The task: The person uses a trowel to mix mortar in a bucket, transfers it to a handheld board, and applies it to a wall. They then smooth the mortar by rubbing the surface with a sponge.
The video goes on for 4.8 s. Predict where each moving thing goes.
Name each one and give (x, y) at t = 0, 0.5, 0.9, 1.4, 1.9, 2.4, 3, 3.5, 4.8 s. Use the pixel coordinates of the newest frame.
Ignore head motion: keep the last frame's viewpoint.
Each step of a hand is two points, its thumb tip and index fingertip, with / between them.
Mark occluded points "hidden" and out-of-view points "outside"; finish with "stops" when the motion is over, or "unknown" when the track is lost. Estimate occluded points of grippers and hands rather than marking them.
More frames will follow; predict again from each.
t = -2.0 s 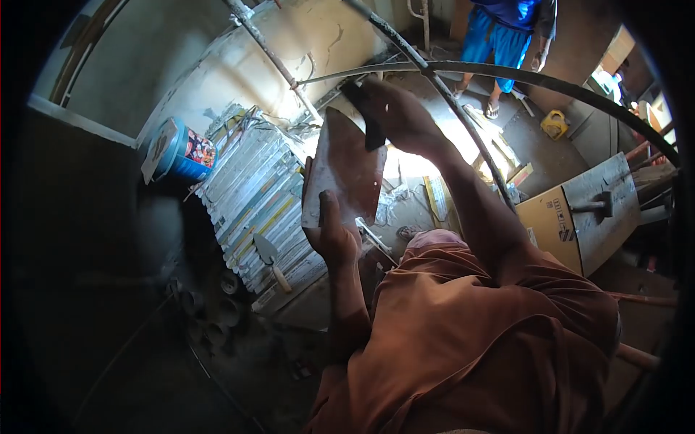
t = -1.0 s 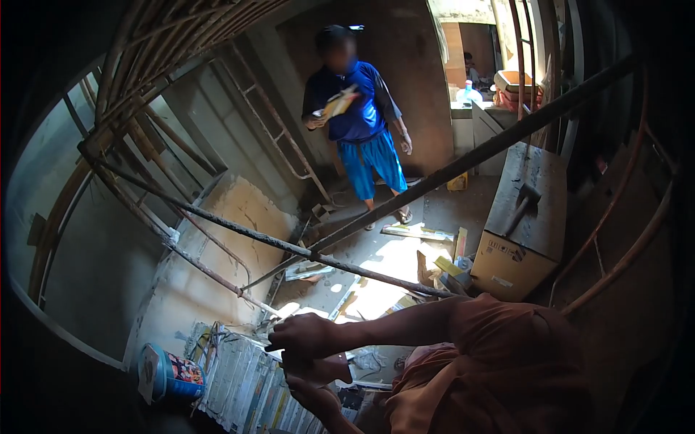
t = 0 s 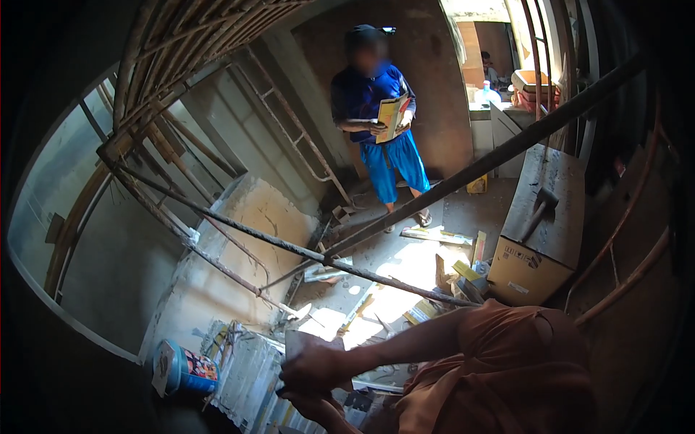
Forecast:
thin flat plastering board: (313, 353) (312, 363) (316, 366) (312, 377) (293, 376) (295, 393) (333, 376) (345, 387) outside
small black sandpaper piece: (283, 391) (290, 407) (295, 410) (290, 319) (287, 411) (302, 334) (305, 347) hidden (266, 418)
left hand: (285, 389)/(294, 376) (285, 404)/(292, 382) (287, 414)/(296, 386) (310, 408)/(287, 406) (285, 425)/(288, 402) (271, 429)/(279, 420) (327, 378)/(312, 365) (331, 379)/(319, 367) outside
right hand: (302, 390)/(293, 376) (301, 406)/(303, 399) (312, 408)/(306, 402) (283, 319)/(289, 318) (294, 410)/(284, 406) (302, 332)/(305, 339) (315, 354)/(319, 356) (304, 381)/(307, 375) (270, 418)/(271, 423)

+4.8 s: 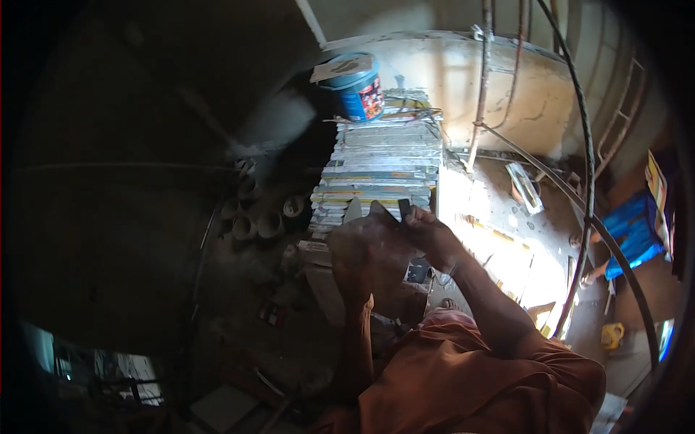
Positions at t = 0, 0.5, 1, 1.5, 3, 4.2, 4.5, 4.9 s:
thin flat plastering board: (371, 247) (326, 312) (291, 387) outside (182, 373) (141, 350) (147, 368) (136, 357)
small black sandpaper piece: (405, 210) (338, 296) (294, 370) (242, 395) (156, 360) (127, 339) (144, 332) (136, 357)
left hand: (375, 247)/(358, 235) (317, 322)/(314, 303) (280, 414)/(276, 373) outside (188, 369)/(184, 367) (150, 348)/(142, 347) (149, 367)/(149, 370) (138, 353)/(138, 354)
right hand: (409, 216)/(401, 219) (345, 299)/(334, 293) (292, 368)/(284, 366) (238, 395)/(239, 390) (152, 357)/(158, 357) (126, 338)/(129, 337) (142, 333)/(146, 331) (134, 357)/(138, 357)

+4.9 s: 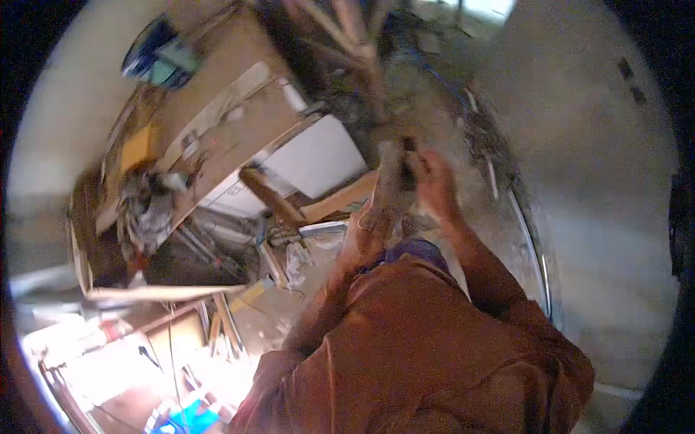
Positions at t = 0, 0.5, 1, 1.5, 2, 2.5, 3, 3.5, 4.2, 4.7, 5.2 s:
thin flat plastering board: (391, 182) (297, 225) (211, 273) (205, 278) (239, 229) (357, 289) (290, 260) (283, 225) (299, 77) (302, 80) (299, 83)
small black sandpaper piece: (408, 155) (307, 167) (251, 217) (305, 198) hidden hidden hidden hidden hidden hidden hidden
left hand: (386, 216)/(389, 204) (294, 238)/(274, 207) (216, 289)/(201, 275) (204, 292)/(205, 278) (244, 247)/(251, 233) (287, 314)/(291, 318) (269, 304)/(275, 307) (262, 278)/(267, 280) (253, 206)/(255, 208) (224, 252)/(227, 254) (198, 226)/(202, 227)
right hand: (406, 159)/(410, 155) (299, 169)/(309, 162) (247, 223)/(261, 222) (304, 202)/(314, 205) (248, 249)/(247, 239) (309, 262)/(307, 251) (292, 271)/(303, 263) (285, 237)/(282, 223) (296, 100)/(304, 87) (296, 95)/(303, 94) (299, 104)/(298, 91)

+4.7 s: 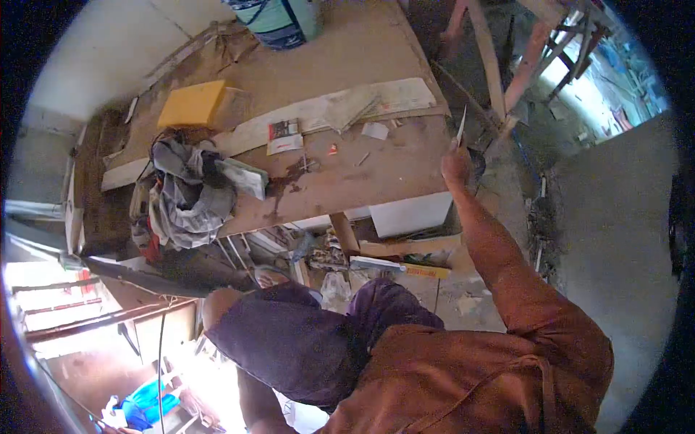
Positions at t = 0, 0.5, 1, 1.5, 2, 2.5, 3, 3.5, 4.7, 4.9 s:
thin flat plastering board: (462, 128) (457, 130) (459, 138) (459, 153) (475, 150) (401, 21) hidden hidden hidden hidden
left hand: (301, 301)/(298, 298) (275, 260)/(273, 257) (230, 88)/(235, 87) outside outside outside unknown
right hand: (450, 142)/(453, 143) (447, 154)/(453, 139) (438, 148)/(458, 141) (438, 146)/(460, 148) (455, 165)/(466, 160) (406, 63)/(410, 67) outside unknown

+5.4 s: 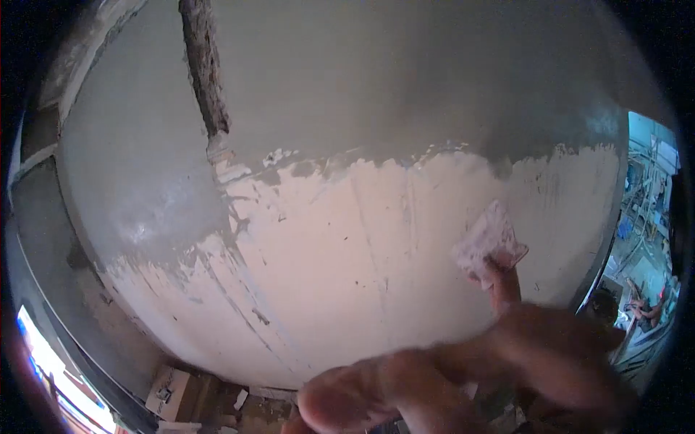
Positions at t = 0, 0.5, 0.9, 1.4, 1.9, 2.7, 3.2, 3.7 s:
thin flat plastering board: (490, 242) (518, 256) (461, 365) outside (432, 431) (534, 418) (519, 401) (519, 401)
green sponge: (404, 425) (404, 425) (404, 425) (404, 425) (373, 425) outside (429, 423) (484, 405)
left hand: (459, 419)/(520, 394) (397, 400)/(415, 370) (328, 345)/(312, 323) (412, 414)/(385, 413) (378, 421)/(358, 422) outside (432, 417)/(416, 412) outside
right hand: (485, 262)/(481, 248) (505, 270)/(503, 261) (469, 368)/(467, 367) outside outside (543, 433)/(541, 432) (436, 423)/(435, 420) (487, 408)/(489, 405)

